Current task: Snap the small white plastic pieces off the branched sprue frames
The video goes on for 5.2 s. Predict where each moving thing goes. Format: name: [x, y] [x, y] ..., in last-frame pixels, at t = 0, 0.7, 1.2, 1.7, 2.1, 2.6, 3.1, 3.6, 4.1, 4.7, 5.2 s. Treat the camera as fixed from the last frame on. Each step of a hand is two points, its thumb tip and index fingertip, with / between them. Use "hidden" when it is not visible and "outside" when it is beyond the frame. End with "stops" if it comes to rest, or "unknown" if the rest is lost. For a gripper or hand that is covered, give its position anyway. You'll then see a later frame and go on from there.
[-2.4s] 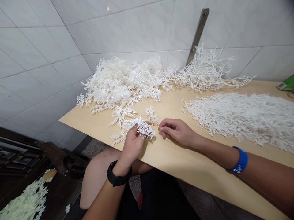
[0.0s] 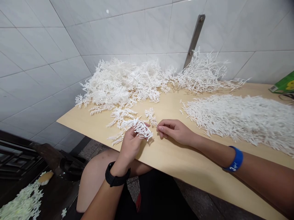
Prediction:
left hand: [145, 132]/[149, 126] [145, 132]/[148, 127] [145, 131]/[148, 126] [145, 131]/[149, 127] [147, 134]/[149, 127] [154, 136]/[155, 133] [163, 142]/[164, 126] [152, 129]/[159, 132] [140, 123]/[149, 125] [136, 121]/[145, 120] [152, 131]/[156, 125]
right hand: [158, 128]/[158, 133] [161, 123]/[162, 125] [164, 120]/[162, 116] [162, 122]/[160, 123] [158, 133]/[157, 134] [156, 139]/[155, 135] [157, 145]/[157, 146] [154, 139]/[160, 149] [156, 139]/[158, 147] [165, 129]/[157, 127] [152, 141]/[150, 139]

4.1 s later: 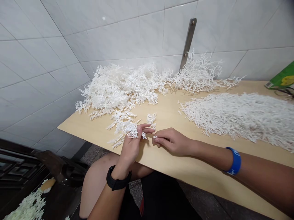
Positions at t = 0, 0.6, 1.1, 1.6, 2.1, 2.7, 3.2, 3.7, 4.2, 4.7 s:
left hand: [139, 125]/[148, 127] [135, 124]/[143, 123] [151, 133]/[155, 127] [154, 137]/[158, 131] [150, 133]/[157, 135] [141, 126]/[147, 127] [137, 125]/[145, 127] [150, 132]/[155, 130] [152, 134]/[158, 131] [153, 134]/[158, 133]
right hand: [155, 140]/[158, 148] [164, 130]/[156, 129] [152, 143]/[149, 141] [152, 142]/[156, 153] [153, 145]/[156, 156] [157, 141]/[155, 145] [166, 127]/[157, 126] [155, 135]/[153, 142] [152, 144]/[153, 148] [151, 144]/[154, 150]

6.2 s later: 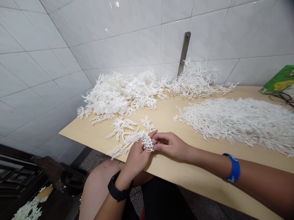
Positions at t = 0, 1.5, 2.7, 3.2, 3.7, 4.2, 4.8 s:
small white plastic sprig: hidden hidden hidden hidden hidden [148, 143] [159, 131]
left hand: [155, 140]/[157, 131] [152, 140]/[154, 140] [148, 138]/[155, 137] [162, 151]/[156, 131] [150, 140]/[154, 138] [143, 135]/[147, 142] [131, 131]/[139, 139]
right hand: [150, 149]/[152, 150] [155, 133]/[162, 144] [152, 144]/[154, 144] [154, 142]/[157, 148] [154, 145]/[160, 154] [153, 151]/[159, 160] [161, 133]/[160, 140]

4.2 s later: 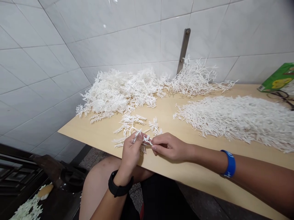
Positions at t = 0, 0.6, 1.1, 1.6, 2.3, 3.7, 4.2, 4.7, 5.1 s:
white branched plastic sprue frame: [136, 131] [132, 131] [132, 131] [134, 130] [136, 131] [130, 133] [133, 131] [134, 131] [130, 128]
small white plastic sprig: [148, 141] [159, 128] hidden hidden hidden hidden hidden hidden hidden
left hand: [142, 133]/[146, 140] [131, 129]/[139, 137] [130, 129]/[137, 131] [146, 135]/[153, 131] [148, 136]/[157, 139] [150, 138]/[155, 135] [145, 134]/[150, 136] [145, 133]/[150, 136] [129, 126]/[134, 134]
right hand: [152, 149]/[159, 157] [161, 131]/[159, 137] [172, 112]/[169, 115] [151, 146]/[151, 150] [151, 144]/[157, 155] [153, 139]/[161, 150] [151, 144]/[159, 152] [151, 143]/[153, 151] [157, 139]/[160, 148]

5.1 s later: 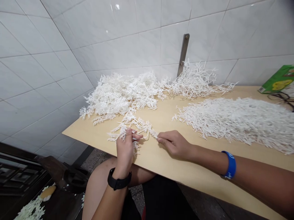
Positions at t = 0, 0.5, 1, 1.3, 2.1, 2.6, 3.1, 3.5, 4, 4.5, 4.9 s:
small white plastic sprig: hidden hidden hidden hidden [149, 144] [161, 128] hidden hidden hidden hidden hidden
left hand: [130, 128]/[135, 135] [134, 130]/[137, 130] [139, 131]/[144, 132] [147, 135]/[152, 133] [145, 134]/[150, 144] [142, 134]/[145, 136] [142, 135]/[144, 135] [143, 137]/[145, 135] [152, 143]/[150, 132] [150, 141]/[145, 124] [145, 138]/[152, 137]
right hand: [158, 140]/[160, 149] [172, 121]/[164, 115] [166, 126]/[160, 124] [154, 137]/[157, 146] [152, 148]/[158, 157] [164, 130]/[161, 135] [172, 111]/[166, 121] [168, 118]/[168, 111] [154, 143]/[153, 143] [155, 140]/[154, 145] [156, 144]/[157, 151]

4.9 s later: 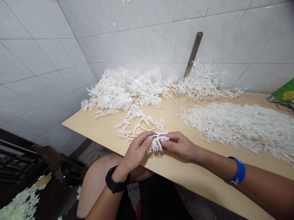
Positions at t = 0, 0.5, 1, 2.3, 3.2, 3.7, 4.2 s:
small white plastic sprig: hidden hidden hidden hidden [155, 142] [159, 148] hidden
left hand: [150, 136]/[156, 136] [151, 138]/[150, 139] [155, 143]/[158, 128] [159, 144]/[159, 147] [153, 134]/[153, 146] [144, 127]/[145, 136] [143, 129]/[146, 135]
right hand: [161, 144]/[161, 152] [158, 140]/[161, 151] [159, 146]/[161, 155] [158, 145]/[156, 142] [158, 144]/[159, 153] [162, 147]/[169, 153] [173, 121]/[186, 127]

